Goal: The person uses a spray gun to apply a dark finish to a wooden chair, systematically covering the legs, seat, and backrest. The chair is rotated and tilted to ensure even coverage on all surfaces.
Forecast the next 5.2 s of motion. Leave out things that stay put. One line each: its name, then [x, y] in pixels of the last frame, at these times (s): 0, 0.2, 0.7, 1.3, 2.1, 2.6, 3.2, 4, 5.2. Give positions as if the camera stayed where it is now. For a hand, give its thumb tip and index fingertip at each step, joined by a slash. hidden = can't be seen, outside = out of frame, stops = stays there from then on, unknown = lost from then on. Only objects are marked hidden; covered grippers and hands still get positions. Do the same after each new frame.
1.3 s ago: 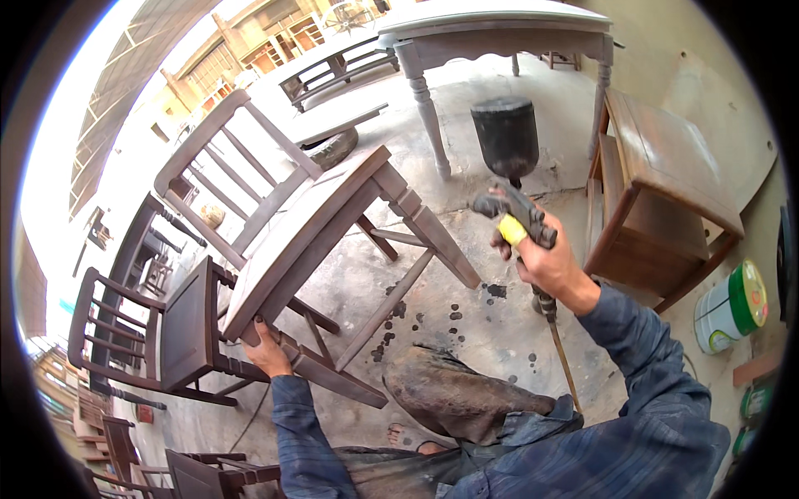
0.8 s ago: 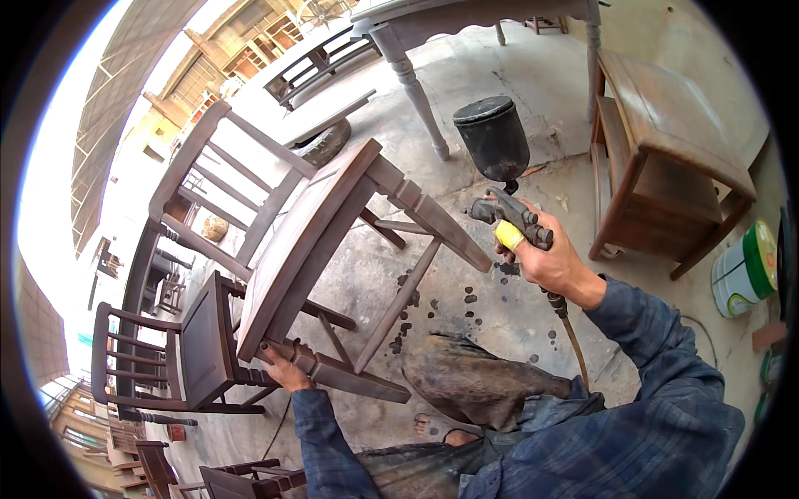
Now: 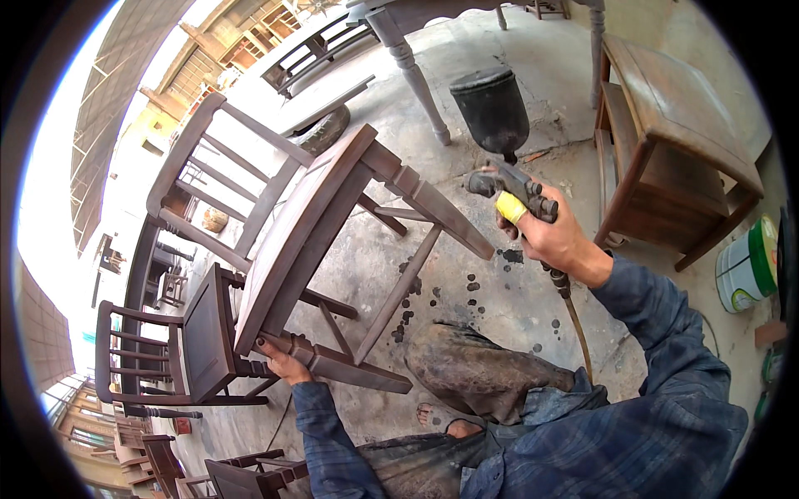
partly stained wooden chair: [300, 237] [298, 238] [290, 232] [279, 230] [291, 234] [283, 227] [283, 225] [300, 237] [304, 259]
spray gun with black cup: [506, 175] [492, 136] [536, 174] [553, 248] [482, 156] [527, 244] [539, 239] [464, 162] [301, 363]
left hand: [258, 341]/[278, 334] [257, 342]/[276, 333] [250, 338]/[271, 330] [238, 328]/[258, 323] [253, 334]/[270, 329] [243, 329]/[261, 326] [244, 329]/[263, 322] [265, 343]/[288, 339] [324, 329]/[299, 319]
right hand: [505, 206]/[485, 178] [488, 164]/[468, 143] [538, 198]/[528, 205] [552, 273]/[546, 265] [479, 195]/[456, 163] [530, 279]/[519, 252] [539, 275]/[530, 246] [472, 216]/[445, 184] [343, 408]/[305, 378]

